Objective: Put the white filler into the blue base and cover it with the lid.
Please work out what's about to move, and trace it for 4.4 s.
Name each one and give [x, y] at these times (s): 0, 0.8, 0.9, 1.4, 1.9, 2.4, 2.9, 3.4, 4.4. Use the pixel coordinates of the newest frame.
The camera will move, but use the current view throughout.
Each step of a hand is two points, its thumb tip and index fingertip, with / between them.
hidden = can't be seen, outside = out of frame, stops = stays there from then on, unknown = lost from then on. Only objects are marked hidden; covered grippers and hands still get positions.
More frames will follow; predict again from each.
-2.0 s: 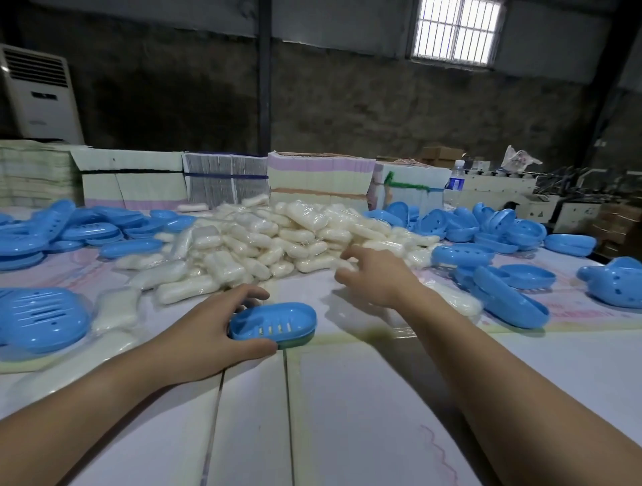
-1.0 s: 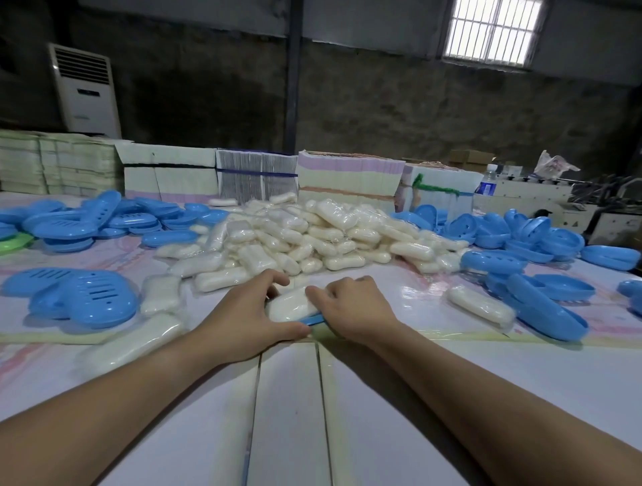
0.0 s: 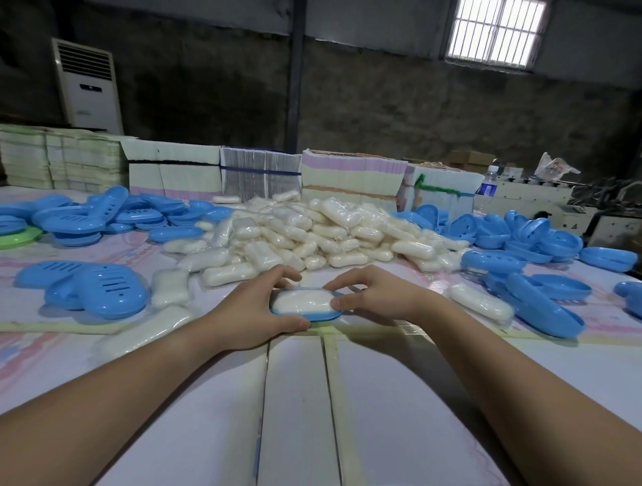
blue slotted soap dish base: [309, 315] [330, 327] [330, 328] [330, 325] [331, 326] [321, 324] [322, 325] [324, 325] [324, 311]
white wrapped filler bar: [303, 302] [326, 313] [328, 314] [328, 313] [326, 313] [302, 312] [296, 314] hidden hidden
blue lid with heart holes: [528, 291] [490, 262] [487, 259] [401, 259] [356, 282] [336, 300] [332, 302] [319, 307] [322, 296]
left hand: [309, 322]/[303, 278] [320, 346]/[328, 287] [324, 348]/[328, 290] [326, 341]/[323, 289] [327, 338]/[324, 279] [326, 333]/[317, 279] [324, 334]/[319, 277] [324, 334]/[314, 284] [308, 312]/[314, 276]
right hand: [329, 302]/[323, 290] [489, 282]/[482, 264] [488, 281]/[475, 265] [385, 248]/[398, 211] [366, 282]/[359, 254] [340, 317]/[334, 282] [336, 322]/[329, 279] [327, 326]/[317, 284] [332, 317]/[324, 272]

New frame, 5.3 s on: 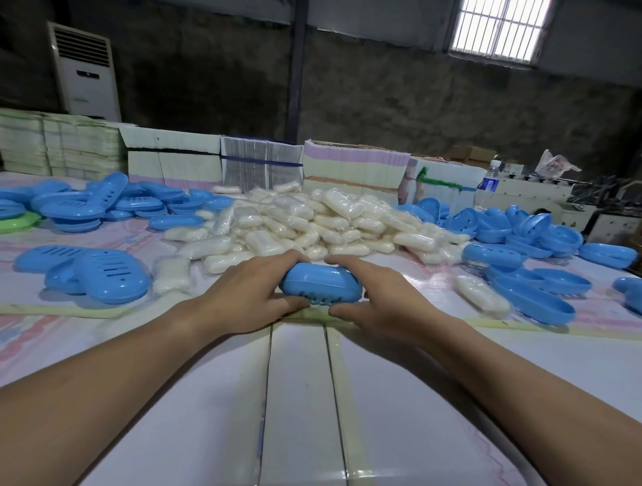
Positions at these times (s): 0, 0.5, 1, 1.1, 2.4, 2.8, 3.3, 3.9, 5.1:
blue slotted soap dish base: [321, 295] [323, 289] [325, 299] [332, 301] hidden outside outside hidden hidden
blue lid with heart holes: [321, 279] [323, 273] [328, 284] [337, 288] hidden outside outside hidden hidden
blue slotted soap dish base: [112, 276] [112, 276] [112, 276] [112, 276] hidden hidden hidden hidden [131, 283]
left hand: [311, 300]/[310, 270] [316, 298]/[311, 268] [320, 302]/[317, 271] [323, 303]/[327, 272] unknown
right hand: [329, 305]/[324, 262] [333, 298]/[330, 259] [339, 291]/[329, 267] [337, 293]/[326, 270] unknown

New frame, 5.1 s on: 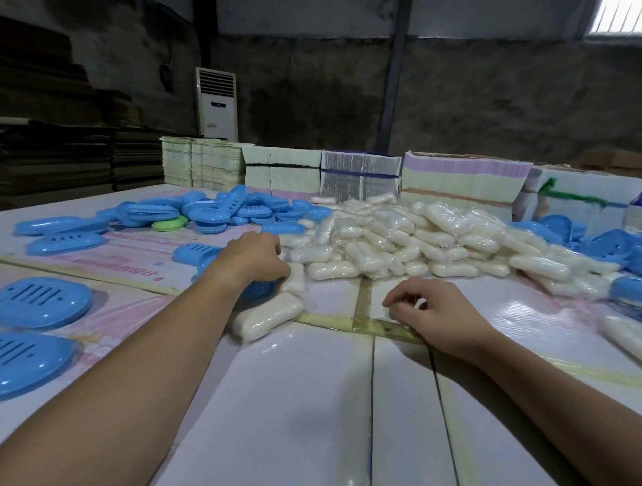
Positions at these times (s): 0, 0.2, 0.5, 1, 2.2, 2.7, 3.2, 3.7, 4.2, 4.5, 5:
blue slotted soap dish base: [251, 281] [285, 254] [373, 274] [414, 311] [485, 326] [492, 327] [488, 328] [481, 335] [463, 337] [465, 336] [481, 335]
white wrapped filler bar: [624, 336] [624, 336] [624, 336] [624, 336] hidden [552, 330] [469, 285] [416, 315] [412, 316] [413, 317] [418, 317]
left hand: [283, 269]/[277, 254] [309, 235]/[305, 225] [381, 258]/[383, 235] [405, 333]/[416, 288] [422, 344]/[424, 307] [424, 344]/[425, 306] [426, 344]/[423, 286] [427, 344]/[417, 307] [417, 340]/[415, 306] stops
right hand: [392, 308]/[383, 310] [392, 307]/[383, 309] [402, 302]/[391, 303] [425, 299]/[415, 298] [577, 336]/[559, 305] [566, 324]/[544, 300] [483, 269]/[489, 251] [441, 307]/[439, 293] [447, 319]/[433, 303] [445, 316]/[434, 303] [563, 326]/[555, 301]

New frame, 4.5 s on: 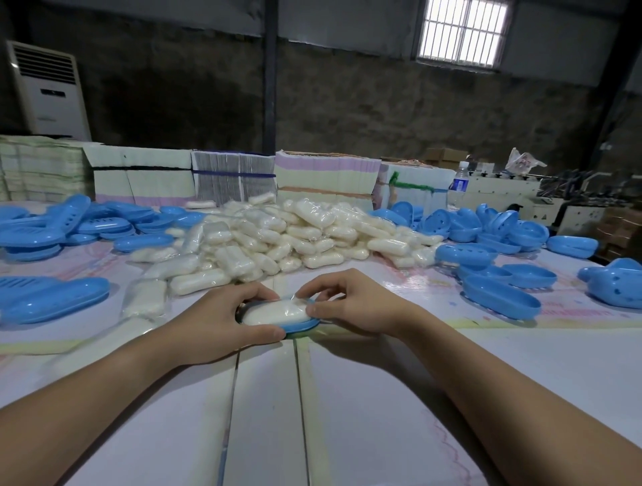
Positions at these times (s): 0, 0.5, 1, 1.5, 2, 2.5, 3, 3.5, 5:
blue slotted soap dish base: [291, 326] [290, 324] [291, 323] [289, 323] [288, 324] [283, 324] [282, 326] [283, 326] [285, 314]
white wrapped filler bar: [278, 313] [285, 312] [298, 311] [299, 311] [279, 313] hidden hidden hidden hidden
blue lid with heart holes: [501, 297] [501, 297] [520, 301] [381, 261] [300, 283] [278, 303] [277, 306] [278, 304] [279, 300]
left hand: [282, 333]/[280, 305] [281, 336]/[282, 304] [279, 340]/[286, 294] [283, 341]/[288, 294] [284, 338]/[277, 277] [281, 335]/[275, 288] [278, 336]/[274, 288] [278, 334]/[275, 281] [277, 309]/[267, 272]
right hand: [306, 306]/[296, 296] [401, 292]/[396, 273] [449, 288]/[440, 275] [376, 264]/[351, 244] [330, 273]/[316, 246] [300, 307]/[296, 283] [300, 316]/[286, 282] [295, 310]/[286, 283] [285, 322]/[277, 284]

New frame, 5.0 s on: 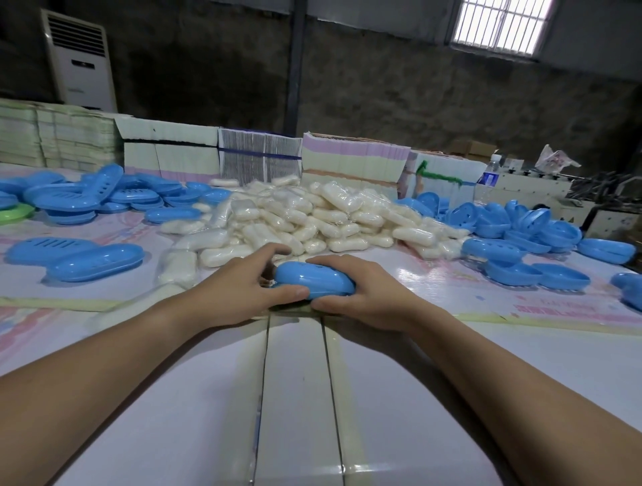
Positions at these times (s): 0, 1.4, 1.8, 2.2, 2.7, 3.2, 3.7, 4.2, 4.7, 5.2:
blue slotted soap dish base: [313, 294] [308, 266] [313, 268] [313, 268] [314, 271] [311, 275] [304, 257] [299, 256] [302, 261] [308, 263]
blue lid with heart holes: [314, 278] [316, 252] [321, 255] [320, 255] [320, 258] [318, 263] [315, 246] [311, 246] [310, 251] [314, 254]
left hand: [307, 288]/[297, 251] [296, 235]/[311, 253] [299, 238]/[313, 258] [297, 237]/[311, 259] [298, 239]/[311, 258] [299, 238]/[315, 268] [291, 219]/[304, 233] [291, 225]/[281, 216] [294, 226]/[284, 213] [301, 234]/[296, 214]
right hand: [313, 301]/[306, 264] [320, 254]/[306, 228] [322, 256]/[310, 231] [321, 253]/[306, 231] [317, 254]/[306, 229] [318, 257]/[306, 235] [316, 244]/[307, 217] [311, 241]/[305, 212] [307, 242]/[302, 214] [302, 266]/[302, 218]

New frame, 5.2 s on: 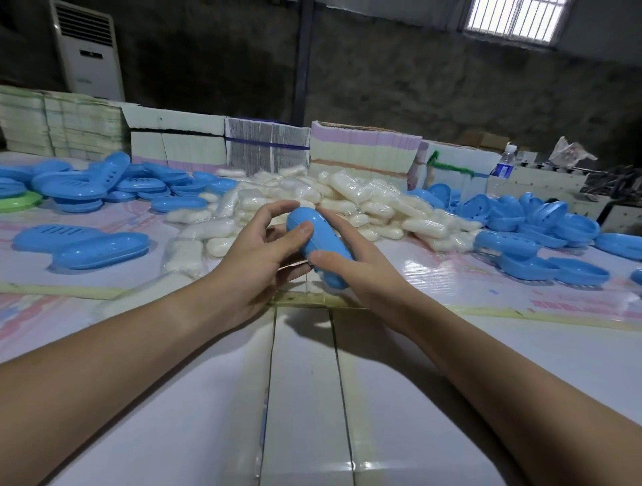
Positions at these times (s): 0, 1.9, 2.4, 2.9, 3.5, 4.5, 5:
blue slotted soap dish base: [317, 253] hidden outside hidden hidden hidden hidden
blue lid with heart holes: [323, 243] hidden outside hidden hidden hidden hidden
blue slotted soap dish base: [101, 251] [101, 251] [101, 251] [101, 251] [115, 239] [284, 278] [281, 281]

